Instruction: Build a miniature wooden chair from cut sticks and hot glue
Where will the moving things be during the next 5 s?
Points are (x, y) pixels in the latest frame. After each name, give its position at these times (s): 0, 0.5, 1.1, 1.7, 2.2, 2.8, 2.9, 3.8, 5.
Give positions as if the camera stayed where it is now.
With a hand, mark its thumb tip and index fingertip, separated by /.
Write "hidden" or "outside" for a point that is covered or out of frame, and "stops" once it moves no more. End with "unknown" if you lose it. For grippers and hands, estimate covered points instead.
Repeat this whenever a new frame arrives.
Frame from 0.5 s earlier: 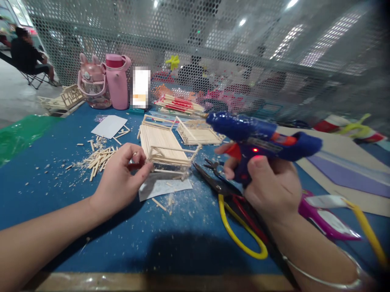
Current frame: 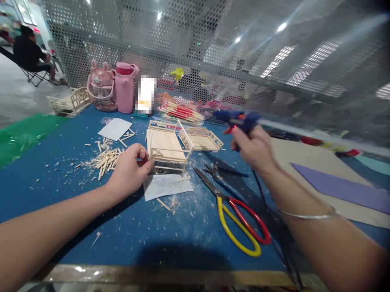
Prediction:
blue hot glue gun: (239, 121) (204, 139) (203, 148) (203, 148) (203, 148) (203, 148) (203, 148) (203, 148) hidden
miniature wooden stick chair: (167, 148) (169, 149) (169, 149) (164, 147) (162, 147) (162, 147) (162, 147) (162, 148) (170, 161)
left hand: (151, 161)/(143, 161) (141, 152)/(147, 163) (171, 179)/(161, 197) (158, 163)/(153, 142) (158, 161)/(154, 144) (158, 161)/(154, 144) (159, 161)/(155, 144) (159, 161)/(155, 145) (161, 162)/(168, 164)
right hand: (231, 128)/(226, 129) (208, 145)/(207, 135) (173, 178)/(169, 181) (169, 154)/(168, 158) (168, 155)/(165, 157) (166, 154)/(165, 155) (167, 154)/(165, 157) (169, 156)/(166, 158) (179, 156)/(164, 153)

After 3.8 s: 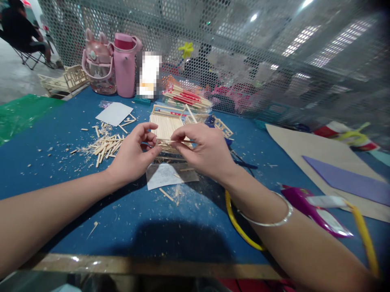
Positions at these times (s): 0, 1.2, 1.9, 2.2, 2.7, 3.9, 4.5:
blue hot glue gun: (213, 127) hidden hidden hidden hidden (232, 114) hidden
miniature wooden stick chair: (168, 132) (180, 146) (182, 148) (181, 148) (181, 148) (179, 142) (179, 141)
left hand: (164, 148)/(159, 129) (167, 147)/(176, 150) (168, 145)/(177, 148) (166, 144)/(174, 148) (167, 143)/(175, 146) (166, 144)/(171, 153) (165, 144)/(169, 155)
right hand: (175, 142)/(172, 144) (190, 139)/(172, 135) (184, 136)/(174, 132) (177, 130)/(171, 136) (179, 128)/(171, 134) (219, 117)/(222, 124) (294, 175)/(252, 166)

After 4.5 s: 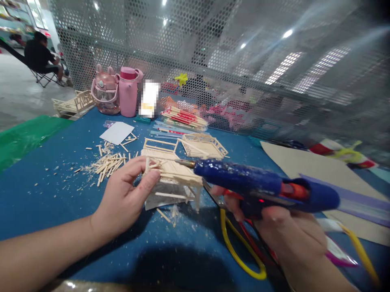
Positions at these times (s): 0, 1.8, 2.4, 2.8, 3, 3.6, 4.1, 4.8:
blue hot glue gun: (259, 187) (237, 144) (209, 146) (211, 151) stops
miniature wooden stick chair: (171, 169) (173, 170) (173, 169) (173, 169) (173, 169) (176, 175) (174, 177) (174, 179)
left hand: (159, 170)/(164, 179) (159, 170)/(163, 176) (158, 170)/(165, 172) (159, 170)/(167, 173) (159, 169)/(166, 173) (162, 172)/(169, 172) (162, 171)/(163, 163) (165, 170)/(163, 163)
right hand: (262, 205)/(232, 193) (222, 145)/(227, 136) (211, 154)/(210, 145) (221, 149)/(222, 135) (230, 143)/(228, 130) (206, 167)/(197, 156) (198, 175)/(196, 170) (197, 178)/(196, 172)

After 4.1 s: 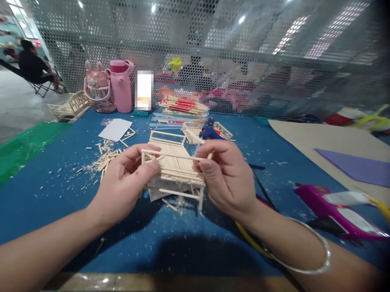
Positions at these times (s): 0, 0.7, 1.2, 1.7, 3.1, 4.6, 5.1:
left hand: (160, 159)/(161, 152) (163, 158)/(161, 152) (149, 160)/(145, 142) (138, 141)/(133, 157) (167, 182)/(165, 163) unknown
right hand: (199, 159)/(196, 154) (198, 162)/(197, 156) (199, 161)/(197, 154) (203, 158)/(201, 152) (211, 159)/(205, 153) (201, 170)/(198, 165) (207, 163)/(202, 159)

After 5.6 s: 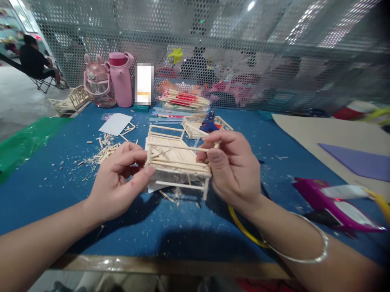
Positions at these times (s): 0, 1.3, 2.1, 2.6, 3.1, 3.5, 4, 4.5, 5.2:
blue hot glue gun: (210, 125) (210, 125) (210, 125) (210, 125) (210, 125) (217, 126) (221, 127) stops
miniature wooden stick chair: (175, 158) (162, 129) (169, 128) (164, 136) (165, 134) (166, 136) (166, 135) (171, 129) (163, 130)
left hand: (152, 167)/(156, 165) (155, 157)/(156, 156) (144, 147)/(149, 143) (137, 153)/(140, 138) (150, 152)/(155, 146) (149, 149)/(151, 144) (147, 150)/(148, 140) (152, 144)/(150, 136) (163, 151)/(161, 153)
right hand: (211, 151)/(204, 141) (187, 143)/(189, 138) (186, 152)/(195, 152) (202, 144)/(197, 125) (214, 136)/(214, 129) (224, 134)/(220, 126) (176, 167)/(182, 171) (179, 152)/(193, 149) (169, 151)/(170, 150)

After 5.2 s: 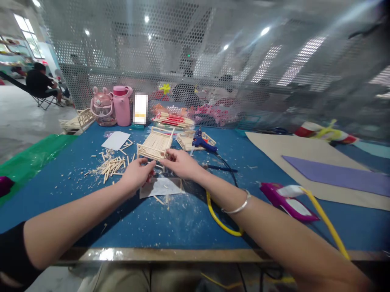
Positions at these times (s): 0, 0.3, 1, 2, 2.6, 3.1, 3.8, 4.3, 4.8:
left hand: (156, 162)/(154, 163) (161, 155)/(161, 164) (158, 183)/(155, 189) (131, 155)/(130, 148) (131, 159)/(136, 150) (137, 156)/(141, 144) (144, 164)/(143, 145) (144, 163)/(140, 143) (152, 156)/(146, 134)
right hand: (160, 161)/(161, 161) (160, 158)/(164, 167) (164, 154)/(169, 163) (166, 180)/(169, 182) (167, 186)/(166, 190) (165, 177)/(166, 181) (168, 163)/(166, 165) (170, 159)/(167, 158) (169, 156)/(167, 157)

